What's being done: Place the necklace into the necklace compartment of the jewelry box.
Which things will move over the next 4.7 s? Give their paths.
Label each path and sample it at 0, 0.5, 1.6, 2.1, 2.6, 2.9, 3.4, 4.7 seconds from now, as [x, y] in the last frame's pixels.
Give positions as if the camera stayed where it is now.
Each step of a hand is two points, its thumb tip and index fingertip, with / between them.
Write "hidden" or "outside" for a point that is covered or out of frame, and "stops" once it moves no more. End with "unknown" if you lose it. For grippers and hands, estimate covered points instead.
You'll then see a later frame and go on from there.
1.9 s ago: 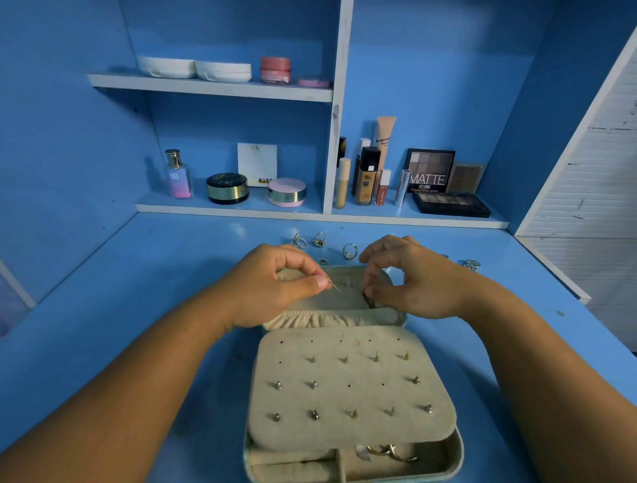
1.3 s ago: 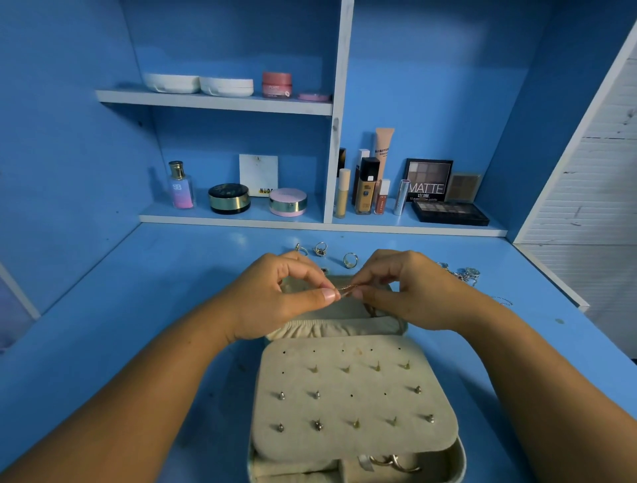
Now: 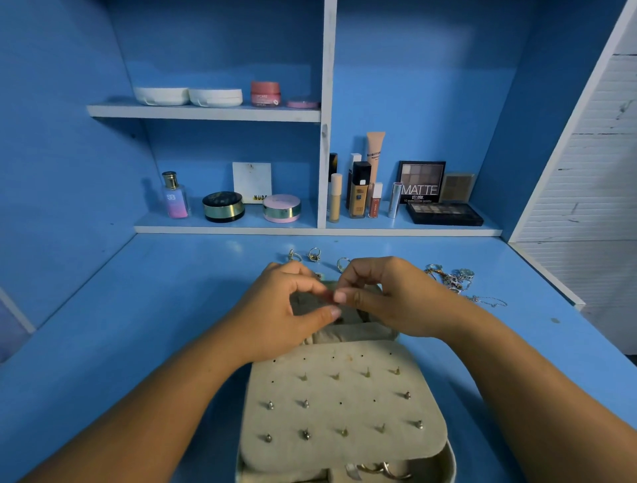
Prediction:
thin gold chain necklace: [333, 300] [334, 311] [332, 310] [333, 310] [334, 309] [332, 311] [329, 312] [334, 285]
left hand: [341, 310]/[340, 301] [332, 300]/[326, 302] [315, 300]/[310, 268] [327, 336]/[312, 271] [325, 332]/[314, 267] [325, 332]/[313, 267] [324, 332]/[312, 267] [326, 321]/[314, 243]
right hand: [333, 292]/[338, 298] [353, 286]/[348, 285] [353, 277]/[337, 279] [359, 279]/[342, 282] [357, 278]/[341, 283] [355, 278]/[345, 278] [340, 277]/[334, 280] [369, 269]/[357, 250]

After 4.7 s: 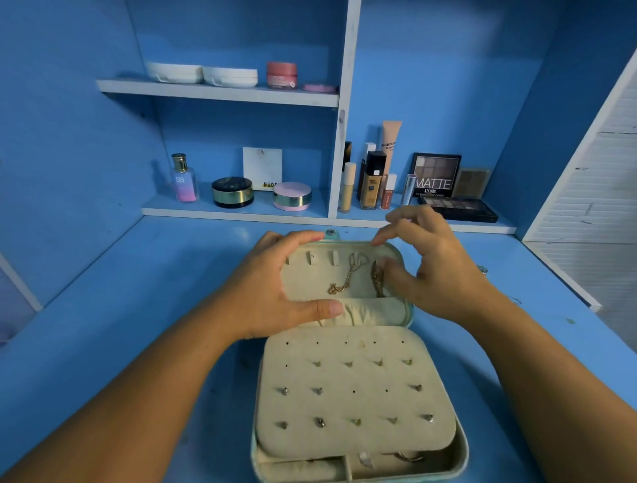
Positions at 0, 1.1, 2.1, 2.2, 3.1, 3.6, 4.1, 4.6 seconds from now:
thin gold chain necklace: [349, 275] [349, 281] [352, 271] [354, 275] [365, 284] stops
left hand: [341, 311]/[329, 232] [341, 322]/[328, 231] [340, 324]/[330, 230] [340, 324]/[329, 228] [341, 324]/[328, 227] [340, 324]/[329, 230] [348, 324]/[335, 248] [356, 327]/[333, 260]
right hand: [384, 261]/[372, 241] [356, 291]/[354, 265] [342, 319]/[345, 299] [346, 323]/[358, 310] [361, 319]/[362, 288] [357, 315]/[356, 270] [453, 219]/[450, 207] [466, 250]/[460, 250]

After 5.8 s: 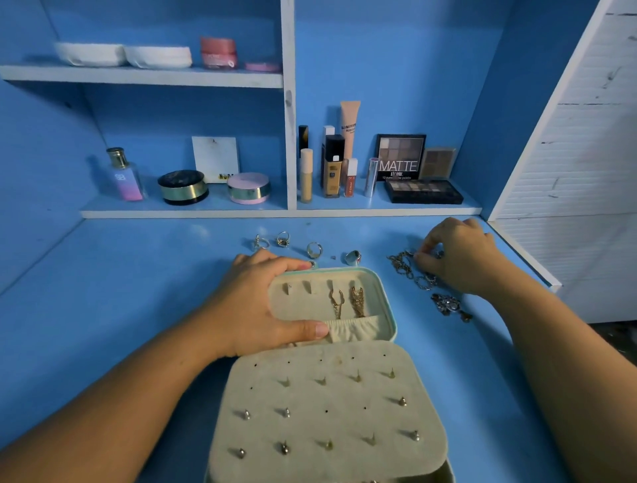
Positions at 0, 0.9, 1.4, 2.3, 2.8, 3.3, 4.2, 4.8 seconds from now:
gold necklace with chunky pendant: [403, 263] [352, 229] [341, 250] [329, 244] [318, 283] [341, 268] [330, 270] [302, 255]
left hand: [325, 333]/[315, 263] [324, 297]/[317, 249] [327, 276]/[329, 274] [282, 235]/[300, 241] [305, 247]/[322, 241] [293, 234]/[307, 243] [302, 244]/[305, 247] [309, 258]/[320, 270]
right hand: [412, 253]/[420, 257] [365, 240]/[346, 210] [360, 251]/[333, 215] [380, 252]/[356, 251] [317, 272]/[308, 270] [353, 243]/[345, 256] [322, 228]/[312, 243] [330, 218]/[325, 234]

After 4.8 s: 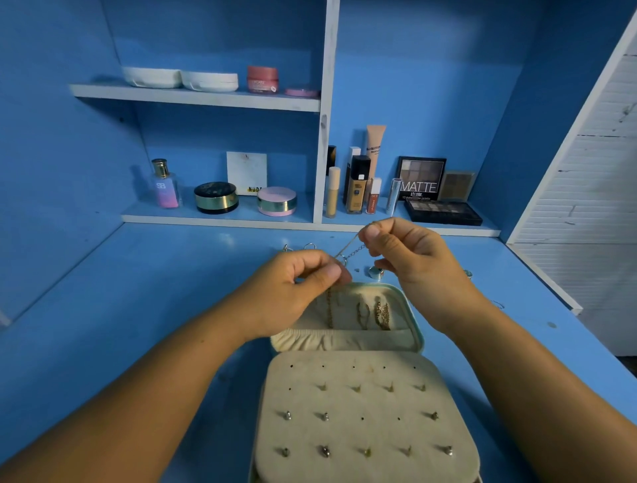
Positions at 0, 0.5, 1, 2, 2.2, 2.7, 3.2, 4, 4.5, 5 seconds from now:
gold necklace with chunky pendant: [338, 264] [335, 302] [337, 303] [338, 306] [336, 303] [337, 302] [331, 303] [336, 297] [332, 293] [337, 290]
left hand: [342, 267]/[353, 279] [344, 323]/[341, 317] [347, 325]/[343, 314] [339, 312]/[340, 309] [337, 311]/[340, 307] [352, 324]/[330, 306] [333, 295]/[338, 291] [329, 280]/[347, 279] [331, 275]/[348, 274] [334, 275]/[348, 272]
right hand: [366, 231]/[359, 246] [350, 253]/[351, 264] [337, 281]/[340, 270] [344, 322]/[328, 306] [340, 307]/[330, 300] [342, 292]/[339, 293] [347, 286]/[343, 293] [342, 284]/[339, 290] [338, 288]/[326, 274] [337, 282]/[338, 287]

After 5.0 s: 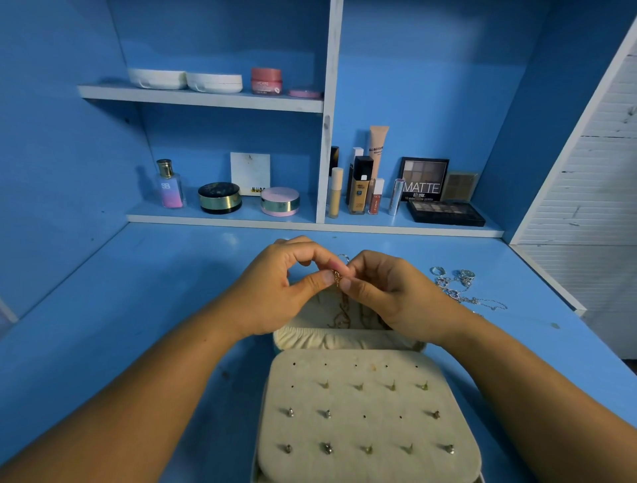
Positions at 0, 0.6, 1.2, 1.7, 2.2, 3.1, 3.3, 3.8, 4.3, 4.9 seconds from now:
mint jewelry box with beige lining: [362, 391] [362, 391] [362, 391] [362, 391] [362, 391] [362, 391] [362, 392] [363, 390] [360, 383] [359, 373]
gold necklace with chunky pendant: [339, 289] [337, 282] [337, 282] [341, 303] [342, 305] [346, 313] [343, 314] [343, 314] [345, 302] [343, 296]
left hand: [337, 274]/[351, 271] [329, 274]/[343, 268] [332, 272]/[349, 269] [325, 287]/[339, 290] [333, 299]/[339, 282] [343, 314]/[341, 276] [338, 342]/[338, 278] [334, 350]/[336, 274] [337, 341]/[341, 258] [337, 334]/[342, 238]
right hand: [340, 281]/[341, 286] [336, 286]/[335, 282] [344, 274]/[339, 284] [350, 278]/[345, 276] [361, 282]/[361, 282] [356, 311]/[357, 311] [344, 311]/[344, 308] [352, 337]/[357, 328] [391, 266]/[384, 267] [355, 322]/[354, 310]

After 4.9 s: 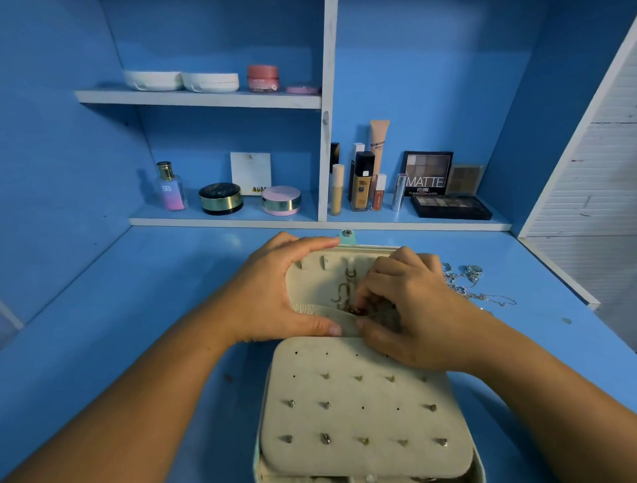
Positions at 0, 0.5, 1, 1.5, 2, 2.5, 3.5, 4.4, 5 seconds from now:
gold necklace with chunky pendant: [345, 296] [343, 288] [346, 289] [349, 280] [350, 296] stops
silver chain necklace: hidden hidden hidden hidden hidden hidden [448, 262] [357, 277] [334, 283]
left hand: [340, 335]/[343, 237] [341, 335]/[343, 234] [343, 337]/[345, 236] [341, 337]/[344, 237] [339, 319]/[342, 236] [336, 326]/[338, 252] [336, 330]/[335, 272] [346, 286]/[348, 284] [323, 252]/[325, 263]
right hand: [358, 322]/[358, 310] [359, 313]/[350, 290] [361, 318]/[331, 294] [355, 327]/[352, 314] [358, 311]/[356, 254] [387, 276]/[383, 245] [448, 230]/[448, 238] [355, 261]/[349, 252] [368, 271]/[355, 282]

